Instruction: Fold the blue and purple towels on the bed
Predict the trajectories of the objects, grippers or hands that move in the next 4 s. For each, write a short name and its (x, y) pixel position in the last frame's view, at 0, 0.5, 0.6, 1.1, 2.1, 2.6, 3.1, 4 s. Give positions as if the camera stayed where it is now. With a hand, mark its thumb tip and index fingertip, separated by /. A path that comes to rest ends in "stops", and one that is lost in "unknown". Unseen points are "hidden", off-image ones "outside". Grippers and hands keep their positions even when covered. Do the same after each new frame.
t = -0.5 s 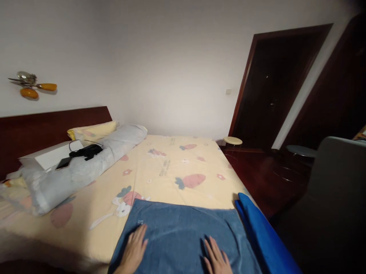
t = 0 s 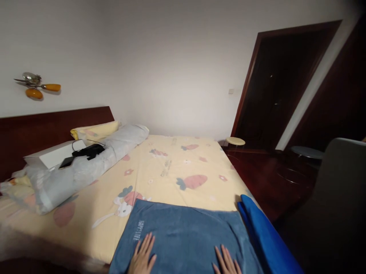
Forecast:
left hand: (152, 256)/(154, 239) (150, 245)/(155, 230) (167, 244)/(173, 227) (143, 224)/(143, 215) (150, 217)/(151, 206) (149, 213)/(147, 203) (158, 215)/(158, 205) (166, 236)/(166, 224)
right hand: (215, 266)/(213, 248) (209, 259)/(208, 240) (193, 249)/(191, 233) (222, 236)/(226, 223) (217, 225)/(220, 215) (215, 225)/(220, 215) (208, 221)/(210, 211) (201, 240)/(203, 227)

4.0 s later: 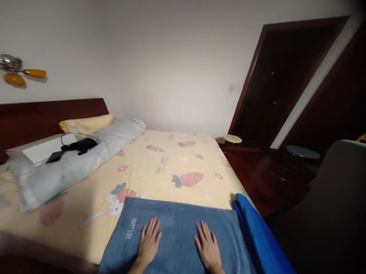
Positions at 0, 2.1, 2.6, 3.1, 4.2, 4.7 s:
grey-blue towel with white lettering: (178, 236) (178, 233) (177, 234) (182, 223) (172, 187) (172, 190)
left hand: (159, 234)/(160, 221) (180, 208)/(181, 204) (180, 206)/(182, 205) (166, 169)/(164, 172) (137, 162)/(134, 160) (144, 162)/(142, 163)

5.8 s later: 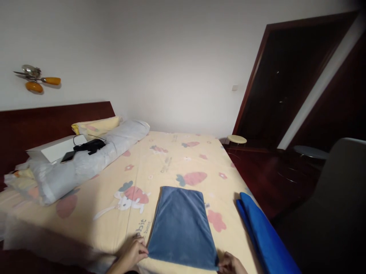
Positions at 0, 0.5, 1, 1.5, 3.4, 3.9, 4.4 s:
grey-blue towel with white lettering: (182, 226) (182, 219) (182, 228) (182, 218) (182, 230) (181, 222) (178, 222)
left hand: (149, 256)/(148, 257) (175, 243)/(183, 228) (157, 255)/(160, 237) (176, 228)/(180, 214) (159, 259)/(167, 256) (169, 220)/(168, 206) (172, 219)/(173, 203)

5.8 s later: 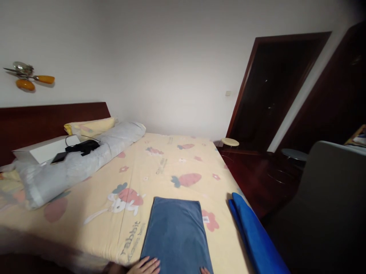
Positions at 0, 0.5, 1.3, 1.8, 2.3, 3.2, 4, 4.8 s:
grey-blue towel with white lettering: hidden (175, 239) (176, 234) (176, 233) (176, 229) (176, 223) (176, 226) (176, 220)

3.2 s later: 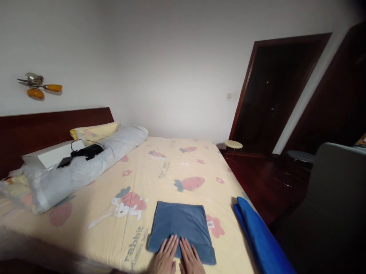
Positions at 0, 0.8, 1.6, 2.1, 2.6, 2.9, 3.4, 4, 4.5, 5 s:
grey-blue towel with white lettering: (181, 228) (181, 231) (181, 226) (180, 233) (180, 242) (180, 239) (180, 238) (180, 239) (179, 225) (188, 239)
left hand: (172, 262)/(180, 240) (148, 248)/(156, 243) (173, 256)/(182, 231) (151, 249)/(160, 231) (148, 241)/(154, 235) (150, 234)/(155, 224) (172, 252)/(178, 228) (158, 249)/(166, 226) unknown
right hand: (182, 260)/(180, 244) (210, 258)/(204, 252) (180, 251)/(180, 233) (206, 257)/(200, 239) (211, 247)/(207, 240) (210, 243)/(207, 231) (182, 250)/(182, 231) (203, 250)/(200, 232) (200, 217)/(193, 210) (193, 230)/(190, 223)

